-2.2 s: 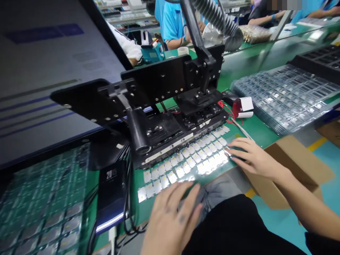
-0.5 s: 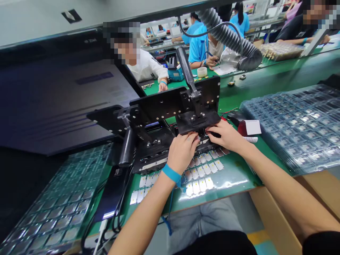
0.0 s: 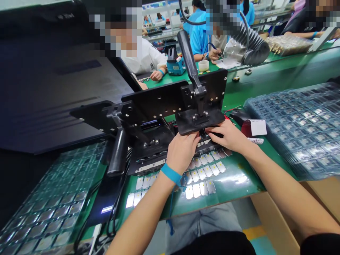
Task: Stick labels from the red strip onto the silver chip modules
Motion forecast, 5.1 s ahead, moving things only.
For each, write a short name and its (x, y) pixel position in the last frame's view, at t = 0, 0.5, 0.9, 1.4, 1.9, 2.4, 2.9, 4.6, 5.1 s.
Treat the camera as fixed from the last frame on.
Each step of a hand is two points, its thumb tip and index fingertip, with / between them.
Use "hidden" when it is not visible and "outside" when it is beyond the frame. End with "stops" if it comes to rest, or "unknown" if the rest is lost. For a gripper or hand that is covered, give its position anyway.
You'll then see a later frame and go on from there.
black toggle clamp lever: (186, 48) (186, 48) (186, 48) (186, 48) (186, 48) (186, 48) (186, 48) (222, 120) (219, 125)
left hand: (198, 138)/(199, 134) (200, 137)/(200, 134) (199, 137)/(199, 135) (199, 138)/(200, 136) (199, 142)/(198, 134) (199, 144)/(198, 134) (197, 146)/(196, 137) (140, 156)/(148, 166) (137, 155)/(143, 162)
right hand: (209, 134)/(204, 133) (209, 134)/(205, 134) (209, 134)/(205, 134) (210, 134)/(205, 133) (210, 134)/(204, 133) (210, 134)/(204, 133) (210, 135)/(204, 134) (206, 128)/(218, 127) unknown

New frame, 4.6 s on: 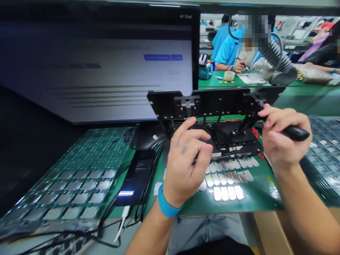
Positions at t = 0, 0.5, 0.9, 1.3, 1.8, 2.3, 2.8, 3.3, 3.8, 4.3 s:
black toggle clamp lever: (291, 132) (286, 135) (282, 138) (278, 141) (281, 140) (273, 133) stops
black toggle clamp lever: (189, 140) (195, 146) (196, 143) (195, 116) (187, 73) (187, 77) stops
silver chip module: hidden hidden hidden hidden hidden hidden (177, 141) (90, 167) (110, 161) hidden
silver chip module: hidden hidden hidden hidden hidden hidden hidden (151, 170) (118, 162) hidden
left hand: (206, 147)/(210, 158) (216, 146)/(215, 154) (212, 148)/(210, 145) (212, 106)/(208, 106) (190, 88)/(185, 69) (159, 148)/(163, 141) (180, 142)/(181, 137) (96, 170)/(93, 166) (107, 161)/(103, 159) (114, 162)/(117, 159)

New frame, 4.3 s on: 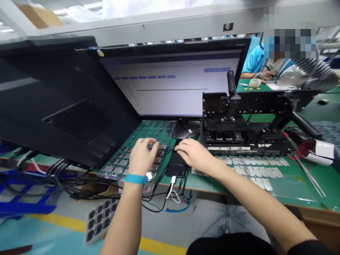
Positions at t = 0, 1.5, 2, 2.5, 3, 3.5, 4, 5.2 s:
silver chip module: (267, 183) (267, 183) (267, 183) (267, 183) (270, 189) (271, 169) hidden hidden
silver chip module: (260, 183) (260, 183) (260, 183) (260, 183) (263, 184) (252, 162) hidden hidden
left hand: (163, 144)/(163, 143) (140, 144)/(135, 143) unknown
right hand: (181, 153)/(176, 151) (142, 146)/(145, 142) (134, 173)/(132, 171) (272, 195)/(267, 187) (273, 201)/(267, 195) (271, 176)/(265, 170) (237, 140)/(234, 137) (235, 140)/(232, 138)

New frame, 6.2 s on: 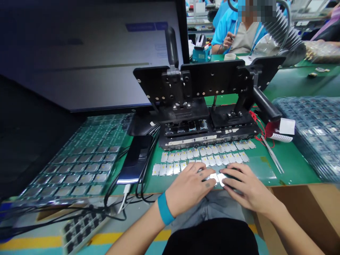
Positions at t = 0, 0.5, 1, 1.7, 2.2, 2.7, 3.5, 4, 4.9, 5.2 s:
black toggle clamp lever: (172, 46) (172, 46) (172, 46) (172, 46) (172, 46) (175, 48) (192, 119) (175, 117) stops
silver chip module: (222, 179) (189, 145) hidden hidden hidden hidden hidden hidden hidden hidden
silver chip module: (214, 178) (168, 137) hidden hidden hidden hidden hidden hidden hidden hidden
left hand: (214, 186)/(213, 183) (168, 140)/(172, 138) (168, 132)/(173, 127) (171, 133)/(176, 130) (170, 133)/(176, 130) (170, 133)/(173, 132) (154, 124)/(154, 118) unknown
right hand: (228, 187)/(223, 184) (196, 147)/(191, 144) (182, 130)/(181, 128) (182, 130)/(180, 130) (184, 133)/(183, 132) (172, 43)/(172, 37) (185, 113)/(169, 118) (221, 169)/(220, 173) (242, 175)/(238, 164) (242, 176)/(237, 165)

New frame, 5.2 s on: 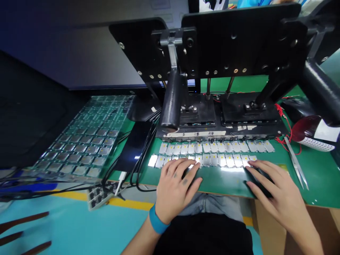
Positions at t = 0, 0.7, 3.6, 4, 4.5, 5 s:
silver chip module: hidden hidden outside (262, 182) (260, 183) (259, 182)
silver chip module: hidden hidden hidden hidden outside (305, 176)
left hand: (199, 176)/(201, 165) (176, 179)/(184, 166) (272, 212)/(284, 209) (251, 198)/(259, 188) (253, 198)/(259, 188) (254, 196)/(258, 189)
right hand: (251, 183)/(247, 169) (255, 184)/(249, 168) outside/(326, 181) (309, 193)/(304, 183) outside (302, 189)/(289, 178)

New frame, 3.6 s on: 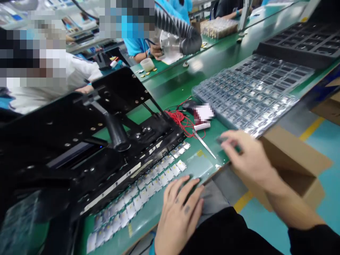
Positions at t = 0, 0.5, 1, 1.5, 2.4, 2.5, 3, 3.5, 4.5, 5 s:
silver chip module: (220, 140) (191, 175) (192, 177) (190, 177) (185, 178) stops
silver chip module: hidden hidden (248, 94) (217, 146) (199, 172) (195, 171) stops
silver chip module: hidden hidden hidden hidden hidden hidden (244, 91) (214, 146) (198, 169) (198, 169)
left hand: (197, 196)/(204, 186) (192, 194)/(194, 180) (196, 192)/(197, 180) (193, 191)/(194, 182) (192, 195)/(193, 183) (197, 199)/(198, 184) (204, 199)/(203, 182) (204, 199)/(203, 184) (206, 204)/(204, 183) (207, 201)/(206, 181)
right hand: (223, 145)/(217, 144) (219, 158)/(215, 153) (248, 96)/(244, 97) (203, 164)/(197, 161) (207, 174)/(198, 168) (226, 148)/(217, 143) (243, 92)/(241, 92) (207, 161)/(200, 156) (230, 141)/(218, 131) (239, 89)/(237, 88)

